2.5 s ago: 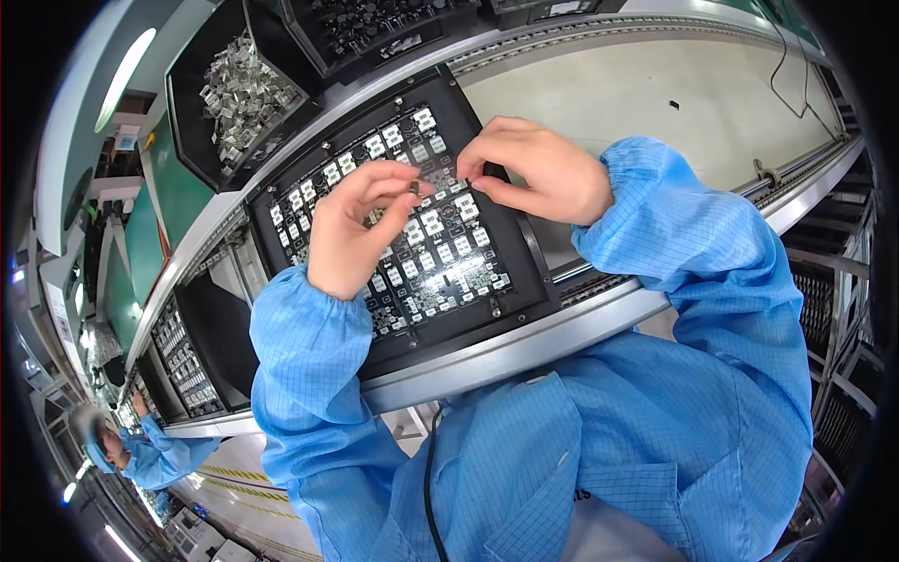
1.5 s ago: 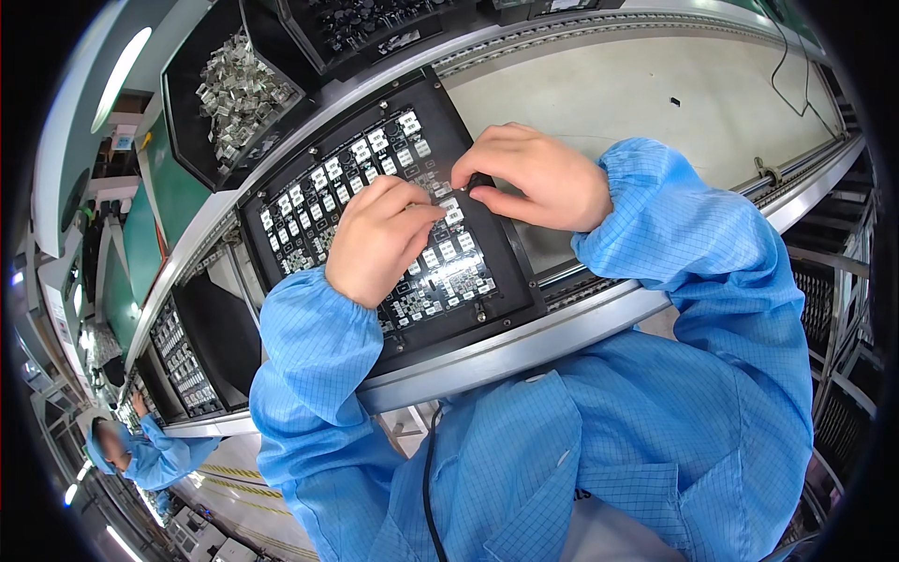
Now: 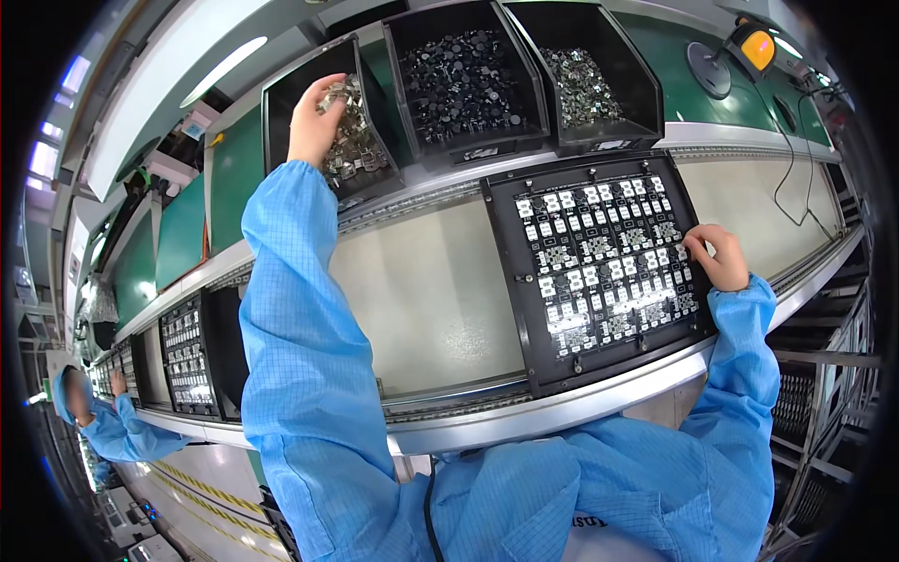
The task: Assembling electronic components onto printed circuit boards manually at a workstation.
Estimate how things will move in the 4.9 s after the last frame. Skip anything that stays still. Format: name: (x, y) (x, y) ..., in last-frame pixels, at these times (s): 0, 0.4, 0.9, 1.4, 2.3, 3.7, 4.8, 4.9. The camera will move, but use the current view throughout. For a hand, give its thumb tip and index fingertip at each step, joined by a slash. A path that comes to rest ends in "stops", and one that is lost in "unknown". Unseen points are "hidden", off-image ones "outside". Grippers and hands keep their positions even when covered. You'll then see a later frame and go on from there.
handful of small metal connectors: (334, 96) (322, 108) (318, 110) (373, 153) (542, 303) (551, 300) (471, 275) (465, 289)
small silver metal connector: hidden hidden hidden hidden (585, 270) (603, 271) (633, 268) (635, 259)
left hand: (340, 100)/(343, 79) (305, 88)/(309, 85) (307, 89)/(305, 86) (358, 107)/(347, 91) (541, 283)/(541, 258) (585, 301)/(586, 282) (453, 239)/(465, 232) (439, 251)/(453, 247)
right hand: (691, 241)/(690, 242) (689, 242)/(687, 243) (686, 244)/(684, 245) (709, 233)/(705, 224) (596, 287)/(588, 257) (614, 277)/(595, 254) (640, 281)/(626, 255) (645, 269)/(626, 252)

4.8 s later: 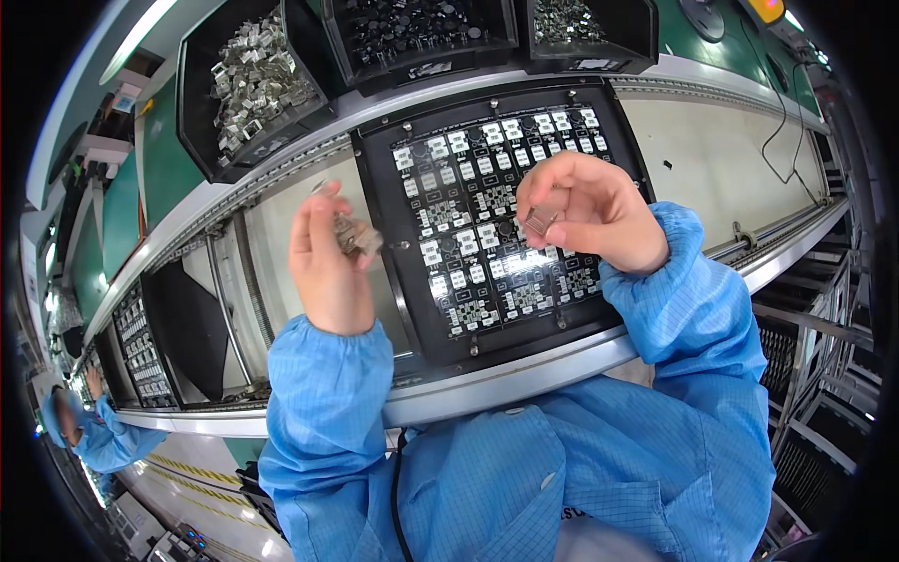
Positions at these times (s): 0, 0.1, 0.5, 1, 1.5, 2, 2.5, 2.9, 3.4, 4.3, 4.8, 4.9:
black carrier tray with circuit boards: (503, 215) (503, 215) (544, 209) (550, 197) stops
handful of small metal connectors: (354, 236) (356, 248) (417, 230) (413, 261) (437, 290) (444, 305) (449, 304) (449, 303) (454, 295) (470, 281) (478, 274) (469, 275)
small silver metal connector: (539, 222) (541, 210) (543, 193) (549, 132) (483, 117) (486, 132) stops
small silver metal connector: hidden hidden hidden hidden hidden (448, 264) (453, 263) (454, 262) (463, 251) (499, 244) (551, 209) (540, 212)
left hand: (327, 199)/(346, 187) (321, 212)/(341, 203) (387, 195)/(407, 192) (393, 220)/(424, 220) (422, 248)/(452, 254) (432, 260)/(464, 266) (441, 263)/(468, 267) (442, 259)/(471, 267) (441, 248)/(478, 252) (447, 246)/(462, 246) (467, 232)/(483, 236) (458, 232)/(477, 237)
right hand: (549, 238)/(530, 206) (556, 223)/(529, 202) (543, 189)/(517, 192) (558, 135)/(545, 121) (489, 129)/(469, 110) (496, 137)/(463, 116) (490, 141)/(459, 118) (487, 146)/(465, 126) (488, 144)/(468, 124) (508, 265)/(514, 248) (561, 216)/(551, 205) (551, 221)/(541, 210)

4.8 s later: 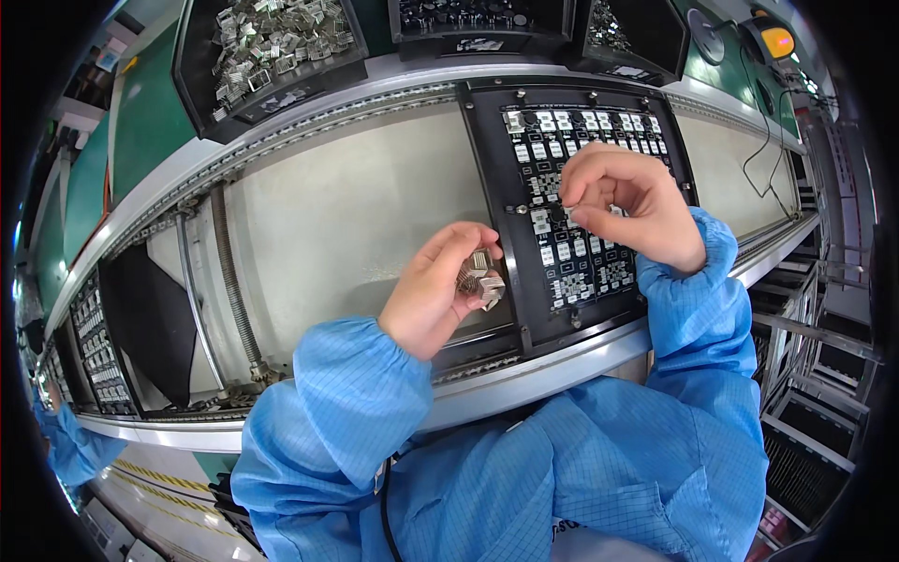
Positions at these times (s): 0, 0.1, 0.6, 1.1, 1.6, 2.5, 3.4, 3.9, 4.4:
handful of small metal connectors: (479, 278) (470, 280) (447, 286) (451, 282) (459, 278) (459, 272) (458, 252) (456, 252) (472, 248)
small silver metal connector: (570, 214) (555, 215) (521, 217) (520, 218) (518, 226) (510, 220) hidden hidden hidden
small silver metal connector: hidden hidden hidden hidden hidden hidden (481, 270) (495, 256) (512, 237)
left hand: (470, 231)/(486, 236) (461, 231)/(480, 237) (441, 244)/(459, 240) (447, 242)/(464, 238) (458, 233)/(468, 234) (455, 230)/(466, 230) (449, 222)/(474, 208) (451, 217)/(471, 205) (512, 239)/(510, 227)
right hand: (579, 222)/(572, 210) (566, 226)/(557, 214) (538, 233)/(515, 204) (533, 233)/(507, 201) (533, 234)/(507, 207) (518, 230)/(504, 193) (527, 257)/(512, 224) (511, 272)/(491, 239) (526, 247)/(509, 219)

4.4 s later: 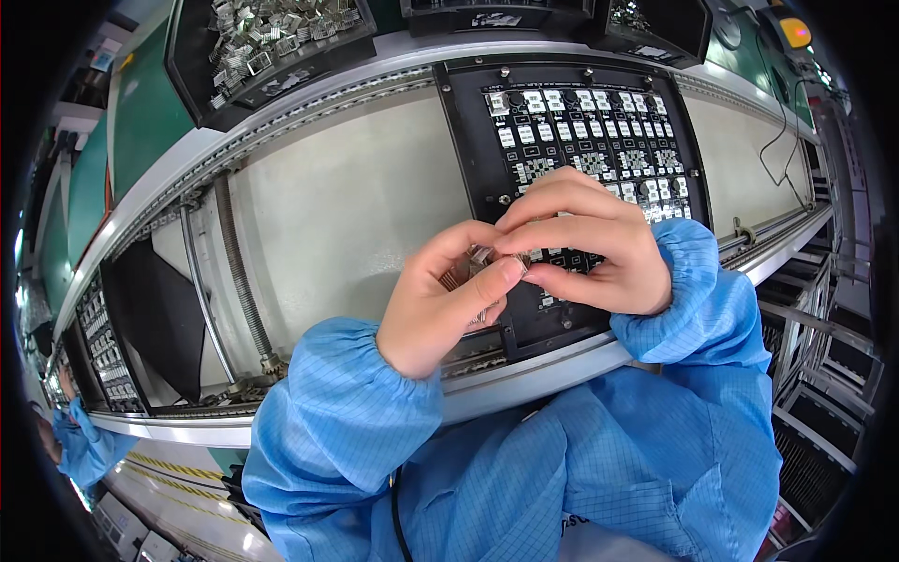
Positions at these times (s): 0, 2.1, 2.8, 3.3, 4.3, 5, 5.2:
handful of small metal connectors: (466, 274) (502, 257) (514, 255) (533, 261) (546, 248) (475, 202) (405, 180)
small silver metal connector: (517, 263) (571, 242) (577, 248) (577, 241) (595, 227) (611, 193) (622, 172)
left hand: (516, 266)/(517, 246) (550, 257)/(542, 249) (543, 242)/(542, 232) (572, 261)/(572, 214) (570, 249)/(567, 216) (518, 191)/(504, 167) (382, 141)/(398, 142)
right hand: (534, 275)/(513, 242) (586, 254)/(593, 241) (585, 252)/(599, 244) (588, 250)/(601, 237) (611, 237)/(615, 225) (623, 205)/(627, 199) (636, 178)/(628, 158)

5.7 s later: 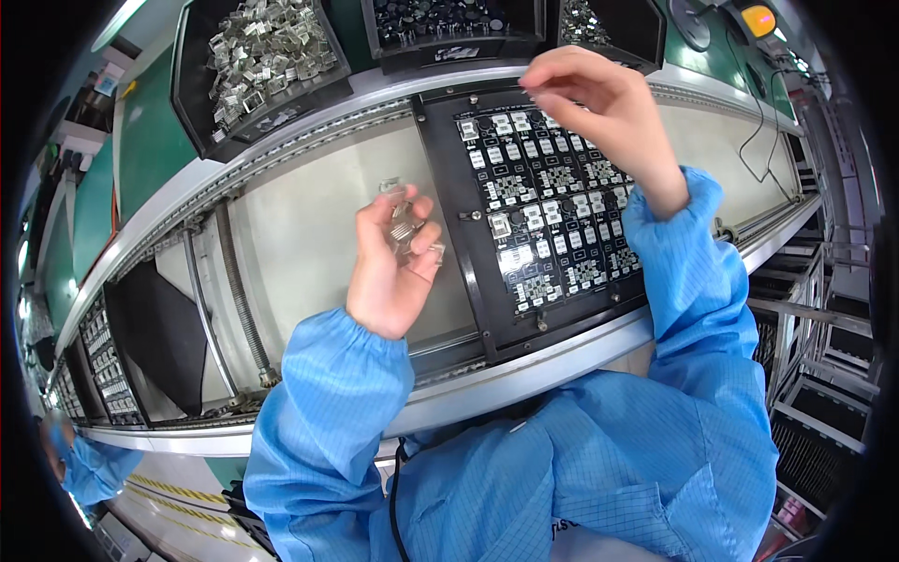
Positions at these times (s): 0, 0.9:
small silver metal connector: (532, 93) (504, 117)
right hand: (546, 100)/(530, 80) (509, 125)/(490, 98)

